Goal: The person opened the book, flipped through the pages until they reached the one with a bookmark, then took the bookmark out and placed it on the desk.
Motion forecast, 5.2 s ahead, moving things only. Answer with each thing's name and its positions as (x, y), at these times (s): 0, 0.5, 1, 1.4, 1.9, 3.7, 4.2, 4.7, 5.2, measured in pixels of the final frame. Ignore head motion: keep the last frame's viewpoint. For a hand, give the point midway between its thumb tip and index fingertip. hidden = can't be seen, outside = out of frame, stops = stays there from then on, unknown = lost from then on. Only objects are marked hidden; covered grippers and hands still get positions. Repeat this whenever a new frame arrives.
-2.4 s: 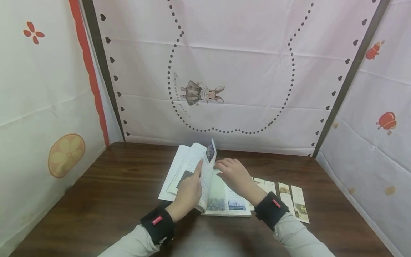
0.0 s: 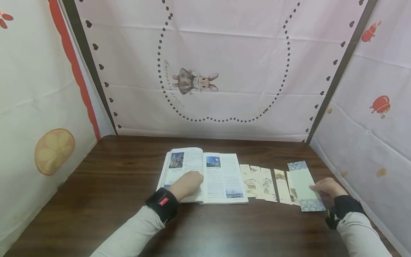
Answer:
left hand: (192, 183) (192, 184) (189, 187) (193, 187) (201, 192) (193, 190) (200, 198) (199, 191) (188, 173)

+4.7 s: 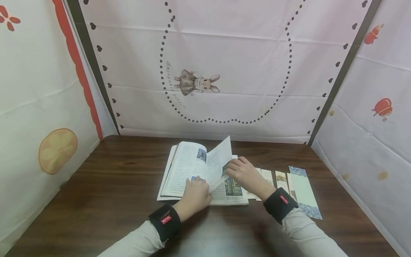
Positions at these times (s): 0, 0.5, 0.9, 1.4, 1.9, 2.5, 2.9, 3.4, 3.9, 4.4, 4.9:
left hand: (200, 191) (189, 173) (194, 176) (197, 187) (201, 192) (193, 187) (179, 169) (180, 170) (193, 187) (201, 188) (196, 181)
right hand: (220, 170) (228, 187) (228, 195) (231, 191) (224, 178) (218, 171) (228, 195) (228, 197) (228, 189) (211, 177) (212, 173)

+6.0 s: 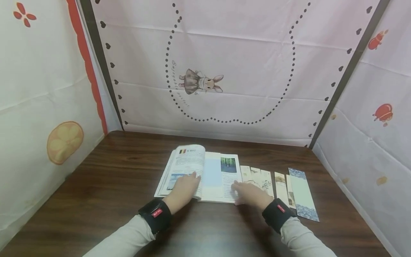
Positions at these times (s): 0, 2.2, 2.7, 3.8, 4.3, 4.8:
pale blue bookmark with white ends: (212, 173) hidden (304, 195) stops
left hand: (191, 181) (193, 184) (192, 185) (200, 192) (190, 176) (180, 163)

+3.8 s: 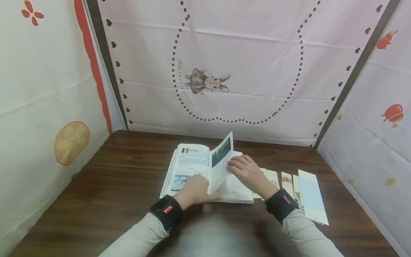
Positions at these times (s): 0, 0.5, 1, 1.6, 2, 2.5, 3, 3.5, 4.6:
left hand: (207, 192) (198, 177) (187, 163) (203, 180) (208, 186) (210, 188) (203, 178) (191, 163) (206, 186)
right hand: (221, 169) (225, 180) (230, 191) (231, 190) (233, 188) (225, 176) (230, 176) (234, 192) (235, 188)

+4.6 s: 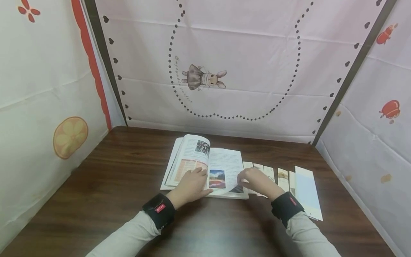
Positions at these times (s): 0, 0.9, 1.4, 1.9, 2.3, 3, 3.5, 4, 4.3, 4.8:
left hand: (202, 182) (198, 176) (186, 158) (196, 179) (200, 179) (203, 174) (188, 156) (192, 167) (192, 170) (190, 174)
right hand: (230, 183) (225, 166) (228, 188) (230, 188) (230, 178) (221, 164) (226, 187) (226, 189) (224, 181) (213, 172)

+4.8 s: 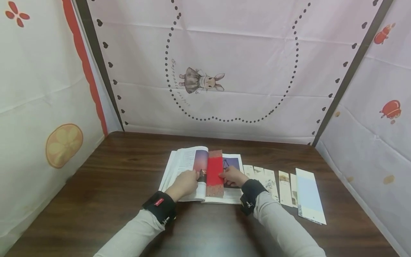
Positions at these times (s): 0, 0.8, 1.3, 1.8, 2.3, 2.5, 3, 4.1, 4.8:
red bookmark with patterned ends: (215, 173) (265, 168) (318, 193) (320, 199) stops
left hand: (189, 179) (196, 179) (193, 172) (193, 173) (190, 173) (189, 174) (192, 174) (190, 163) (194, 178)
right hand: (213, 177) (263, 175) (315, 201) (303, 194) (230, 190) (227, 191) (233, 189) (226, 189) (228, 192)

